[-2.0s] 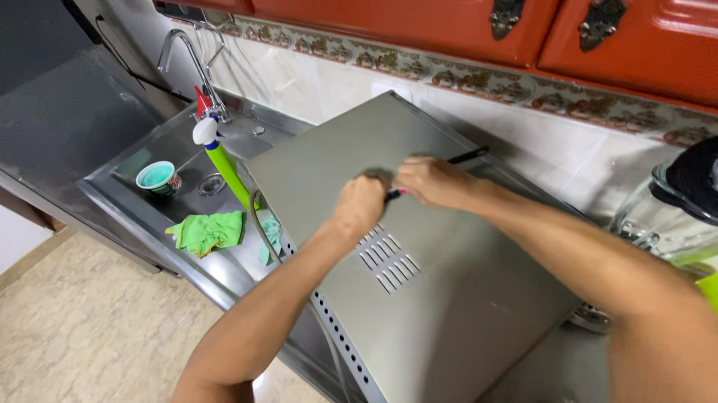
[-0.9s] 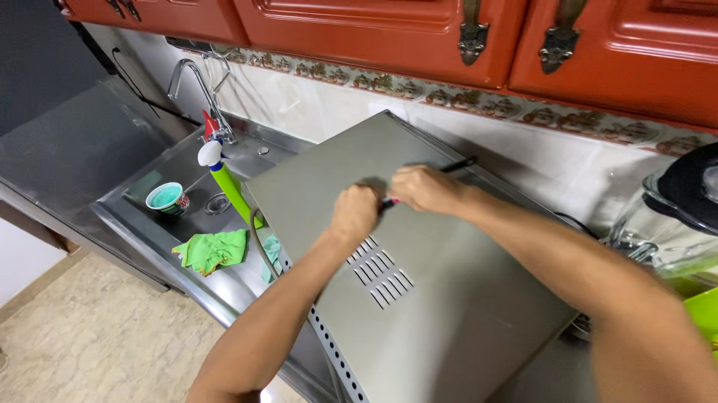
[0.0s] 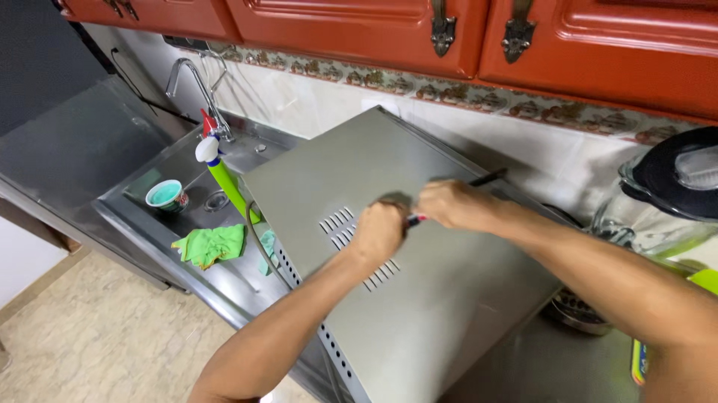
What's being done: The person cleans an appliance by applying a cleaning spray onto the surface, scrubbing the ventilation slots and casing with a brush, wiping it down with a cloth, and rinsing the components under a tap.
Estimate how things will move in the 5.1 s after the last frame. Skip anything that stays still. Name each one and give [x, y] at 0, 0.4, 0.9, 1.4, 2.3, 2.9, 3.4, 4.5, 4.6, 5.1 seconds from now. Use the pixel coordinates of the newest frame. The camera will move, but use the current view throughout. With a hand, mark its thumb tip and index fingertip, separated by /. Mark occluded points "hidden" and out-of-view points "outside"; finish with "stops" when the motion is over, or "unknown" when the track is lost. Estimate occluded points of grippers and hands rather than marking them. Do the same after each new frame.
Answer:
black cleaning brush: [453, 199] [416, 161] [484, 217] [403, 164] [418, 182] [471, 241] [461, 244] [453, 228] [447, 214] [444, 216]
left hand: [403, 218]/[400, 219] [367, 176]/[365, 181] [425, 242]/[425, 242] [351, 181]/[350, 181] [373, 196]/[371, 196] [410, 275]/[411, 278] [400, 282]/[400, 286] [397, 254]/[395, 255] [386, 246]/[386, 244] [384, 258]/[384, 252]
right hand: [416, 214]/[427, 217] [383, 176]/[386, 175] [439, 236]/[455, 240] [365, 179]/[368, 178] [381, 196]/[390, 198] [427, 265]/[437, 267] [414, 270]/[426, 274] [408, 250]/[418, 252] [402, 238]/[413, 237] [403, 239]/[412, 238]

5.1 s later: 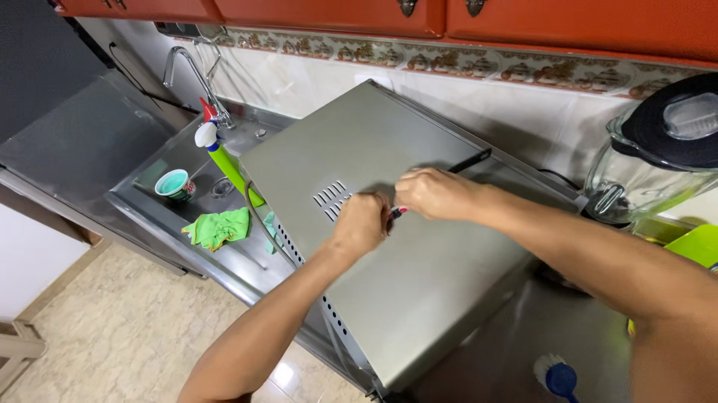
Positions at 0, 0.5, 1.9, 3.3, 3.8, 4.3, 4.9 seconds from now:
black cleaning brush: [440, 181] [446, 190] [457, 173] hidden [582, 367] [393, 313] [263, 276]
left hand: [383, 227]/[382, 220] [389, 226]/[388, 221] [401, 200]/[402, 198] [386, 239]/[381, 210] [201, 281]/[272, 220] [173, 337]/[208, 306] [116, 329]/[150, 306]
right hand: [399, 206]/[408, 205] [401, 210]/[412, 213] [413, 191]/[421, 191] unknown

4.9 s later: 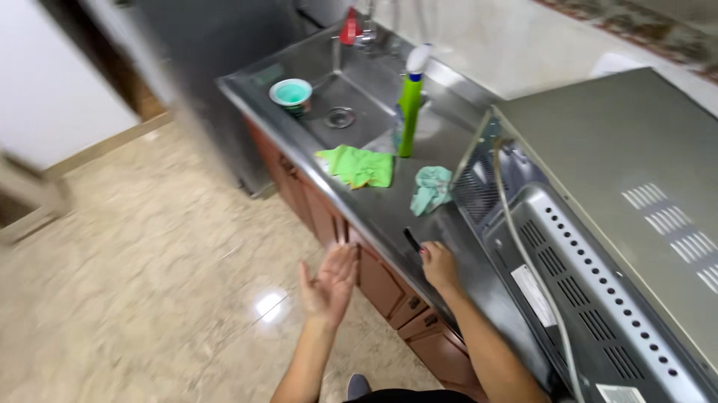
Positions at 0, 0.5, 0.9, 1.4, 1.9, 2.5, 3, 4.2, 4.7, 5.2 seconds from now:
black cleaning brush: [414, 242] [430, 239] [446, 236] [473, 231] stops
pale mint cloth: [431, 189] [425, 183] [406, 191] outside outside outside outside outside outside [552, 90]
left hand: [300, 261]/[341, 246] [304, 221]/[337, 215] [327, 169]/[356, 172] [471, 82]/[510, 98] [542, 114]/[564, 87] [542, 103]/[576, 77] [537, 96]/[573, 74] [538, 89]/[559, 64] [533, 77]/[566, 56] [520, 63]/[559, 43]
right hand: [425, 249]/[422, 244] [417, 193]/[428, 176] [413, 190]/[412, 189] outside outside outside outside outside [700, 230]/outside [525, 110]/[522, 107]

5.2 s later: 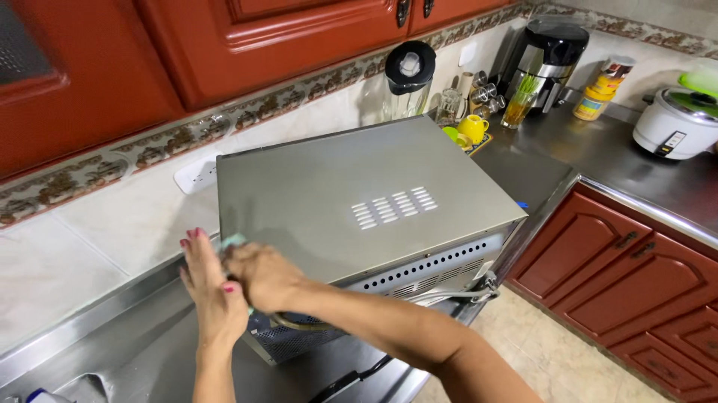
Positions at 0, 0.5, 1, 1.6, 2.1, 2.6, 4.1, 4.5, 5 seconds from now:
pale mint cloth: [232, 246] [437, 143] [391, 157] [264, 216] [236, 318] [303, 342] outside outside outside
left hand: [227, 293]/[198, 233] [231, 282]/[201, 225] [212, 296]/[183, 231] [214, 296]/[183, 234] outside/[126, 308] outside outside outside outside
right hand: [244, 278]/[236, 279] [444, 136]/[439, 146] [387, 155]/[387, 142] [276, 220]/[267, 212] [237, 307]/[228, 307] [305, 308]/[268, 306] outside outside outside

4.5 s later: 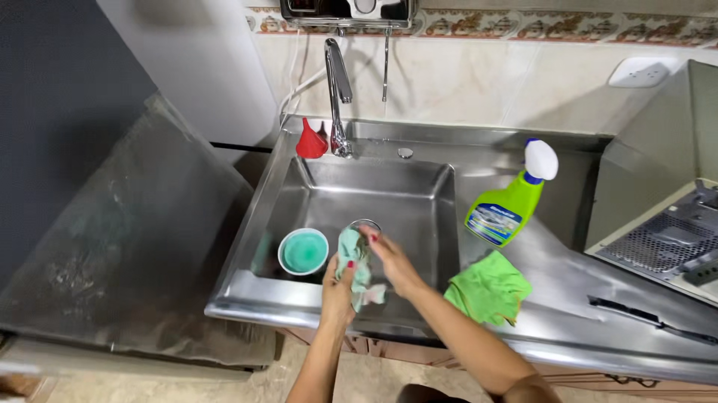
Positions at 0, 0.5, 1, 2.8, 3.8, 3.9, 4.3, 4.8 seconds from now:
pale mint cloth: [356, 266] [311, 234] [320, 189] [368, 158] [361, 188] [358, 185] stops
left hand: [353, 261]/[343, 247] [290, 217]/[305, 223] [309, 183]/[308, 187] [358, 161]/[364, 163] [357, 164]/[347, 169] [351, 161]/[350, 167] [347, 149]/[348, 153] [352, 150]/[355, 148]
right hand: [372, 233]/[363, 226] [346, 164]/[356, 159] [363, 179]/[360, 163] [361, 168]/[360, 159] [361, 152]/[365, 161] [354, 161]/[361, 156] [373, 179]/[381, 181] [374, 165]/[362, 174]

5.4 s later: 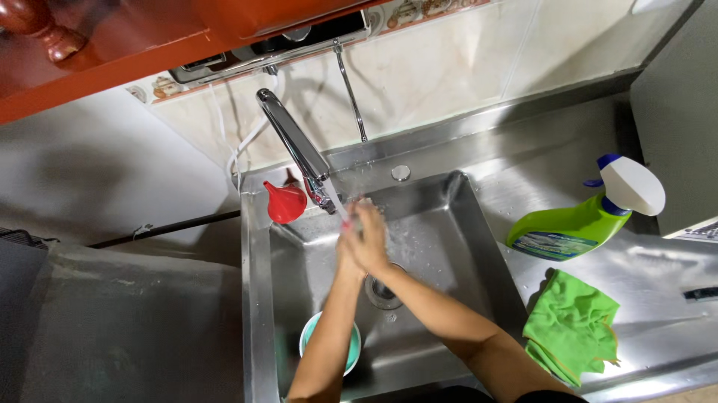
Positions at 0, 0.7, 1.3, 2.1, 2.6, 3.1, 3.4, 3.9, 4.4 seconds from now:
pale mint cloth: [359, 227] [363, 240] [364, 234] [375, 239] [350, 232] [358, 244] [350, 227] [367, 227] [332, 236]
left hand: [350, 215]/[359, 208] [357, 221]/[357, 219] [349, 220]/[341, 225] [344, 234]/[334, 244] [376, 251]/[365, 226] [360, 251]/[361, 225] [364, 245]/[349, 221] [362, 239]/[368, 239] [349, 247]/[347, 233]
right hand: [338, 231]/[345, 207] [366, 207]/[357, 230] [372, 214]/[367, 205] [388, 193]/[386, 192] [350, 221]/[338, 215] [368, 247]/[362, 212] [360, 238]/[350, 212] [378, 229]/[372, 203] [378, 252]/[354, 237]

